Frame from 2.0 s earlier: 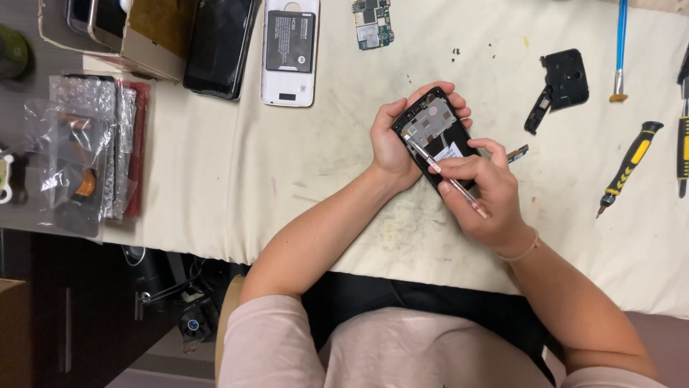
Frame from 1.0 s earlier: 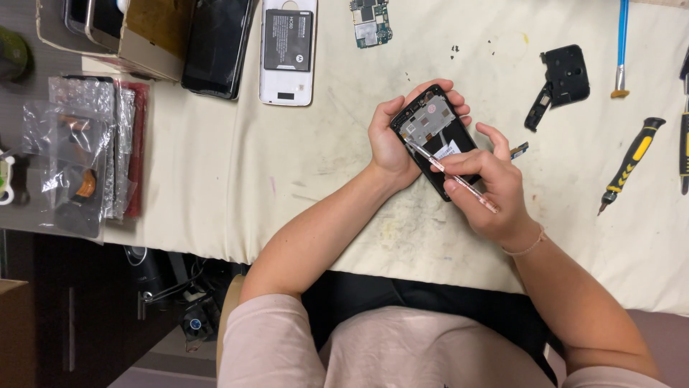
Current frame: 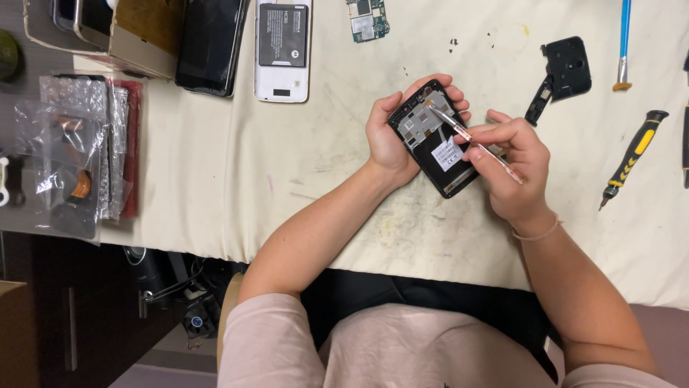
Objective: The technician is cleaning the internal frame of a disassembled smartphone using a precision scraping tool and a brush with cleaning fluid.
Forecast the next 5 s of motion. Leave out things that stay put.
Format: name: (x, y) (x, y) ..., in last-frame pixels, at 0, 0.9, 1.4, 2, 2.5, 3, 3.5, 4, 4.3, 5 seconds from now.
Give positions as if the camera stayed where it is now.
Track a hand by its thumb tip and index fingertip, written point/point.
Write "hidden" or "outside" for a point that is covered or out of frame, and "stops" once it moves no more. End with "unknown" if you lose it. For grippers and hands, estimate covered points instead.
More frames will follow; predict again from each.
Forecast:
small brush with clear pink handle: (475, 143) (481, 146) (470, 153) (453, 165) (451, 173) (451, 173) (465, 157) (470, 151) (473, 148) (470, 153)
right hand: (471, 149)/(478, 144) (475, 148)/(483, 148) (464, 157)/(471, 153) (446, 170)/(448, 165) (443, 176)/(445, 173) (448, 173)/(446, 173) (460, 157)/(462, 157) (468, 153)/(470, 151) (468, 150)/(471, 147) (470, 158)/(475, 155)

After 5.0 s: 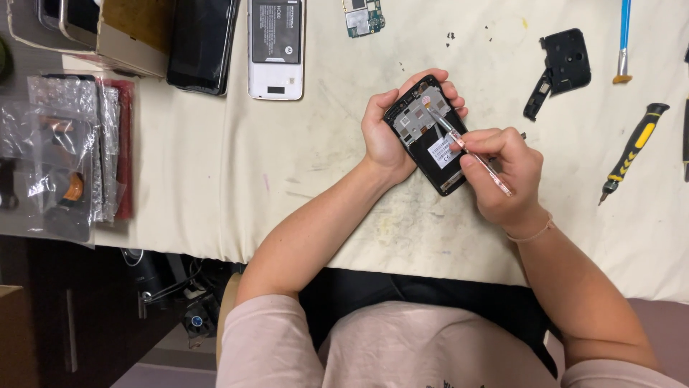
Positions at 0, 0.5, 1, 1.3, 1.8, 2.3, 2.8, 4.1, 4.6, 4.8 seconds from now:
small brush with clear pink handle: (468, 150) (462, 156) (446, 172) (446, 172) (463, 157) (480, 147) (485, 142) (454, 168) stops
right hand: (468, 155)/(473, 151) (458, 159)/(462, 158) (442, 174)/(443, 171) (441, 177)/(442, 173) (458, 159)/(462, 159) (475, 150)/(481, 148) (483, 144)/(490, 142) (454, 176)/(456, 169) stops

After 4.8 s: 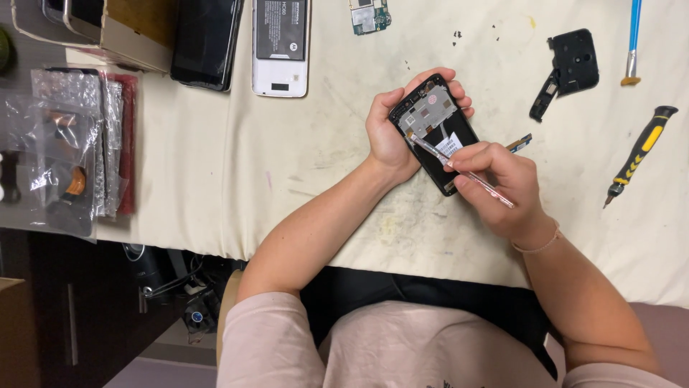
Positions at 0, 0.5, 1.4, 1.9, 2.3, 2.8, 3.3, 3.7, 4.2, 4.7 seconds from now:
small brush with clear pink handle: (461, 170) (486, 144) (480, 148) (491, 141) (495, 144) (487, 151) (473, 163) (488, 148) (489, 149) (482, 157)
right hand: (458, 176)/(460, 171) (484, 146)/(488, 122) (470, 150)/(469, 136) (490, 145)/(479, 127) (501, 144)/(483, 130) (494, 151)/(473, 139) (478, 163)/(457, 156) (474, 145)/(463, 135) (477, 146)/(466, 141) (469, 151)/(460, 146)

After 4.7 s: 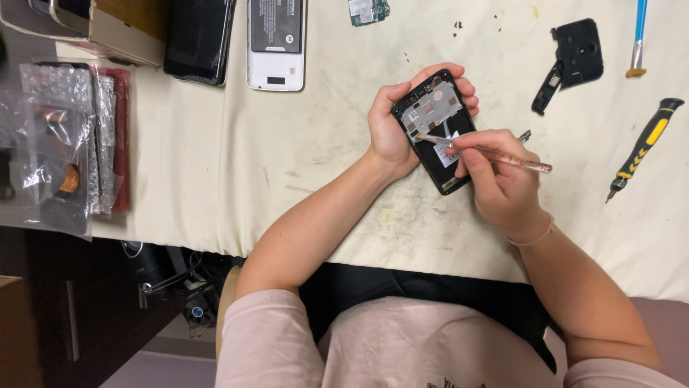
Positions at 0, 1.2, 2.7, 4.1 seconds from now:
small brush with clear pink handle: (482, 152) (510, 117) (520, 125) (504, 138)
right hand: (469, 146)/(460, 141) (503, 110)/(490, 114) (511, 115)/(502, 115) (493, 127)/(485, 122)

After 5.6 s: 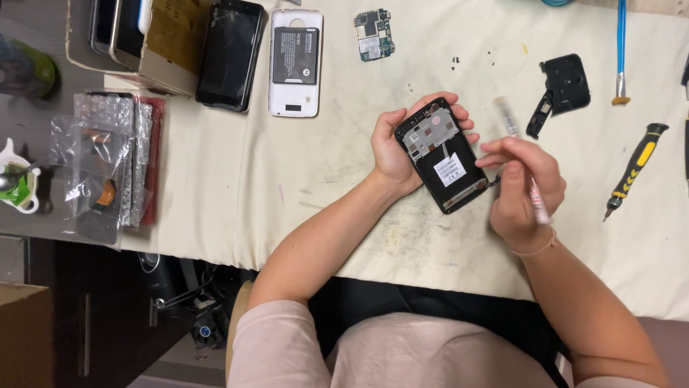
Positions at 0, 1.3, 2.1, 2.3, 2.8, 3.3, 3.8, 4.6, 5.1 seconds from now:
black smartphone frame: (441, 154) (427, 120) stops
small brush with clear pink handle: (522, 161) (508, 131) (505, 119) (503, 119) (499, 119) stops
left hand: (401, 110)/(454, 97) (363, 98)/(451, 80) (367, 94)/(450, 83) (369, 92)/(452, 82) stops
right hand: (515, 160)/(503, 143) (437, 170)/(480, 148) (478, 154)/(482, 146) (477, 151)/(481, 143) (476, 143)/(476, 146) (472, 152)/(476, 146) stops

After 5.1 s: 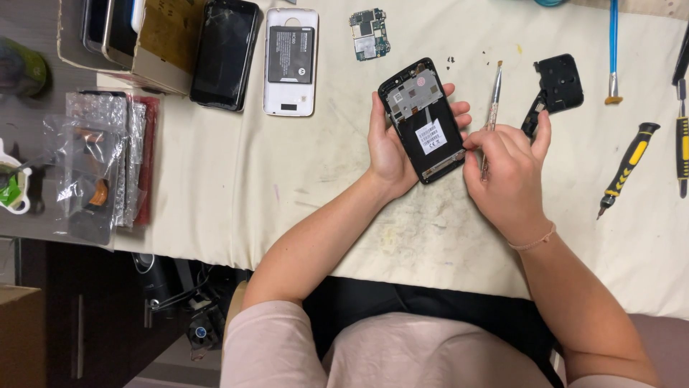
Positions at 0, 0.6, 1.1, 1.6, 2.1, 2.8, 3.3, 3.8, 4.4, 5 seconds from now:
small brush with clear pink handle: (491, 119) (501, 125) (488, 148) (476, 165) (472, 156) (459, 148) (465, 146) (458, 151) stops
left hand: (370, 92)/(452, 84) (371, 92)/(453, 85) (370, 93)/(453, 85) (371, 93)/(453, 85) (363, 96)/(450, 87) (357, 100)/(445, 87) stops
right hand: (471, 149)/(469, 147) (483, 156)/(495, 117) (470, 166)/(472, 134) (473, 163)/(470, 155) (471, 164)/(468, 144) (459, 159)/(460, 149) (464, 157)/(462, 134) (460, 162)/(453, 141) (459, 164)/(451, 143) (465, 165)/(453, 143)

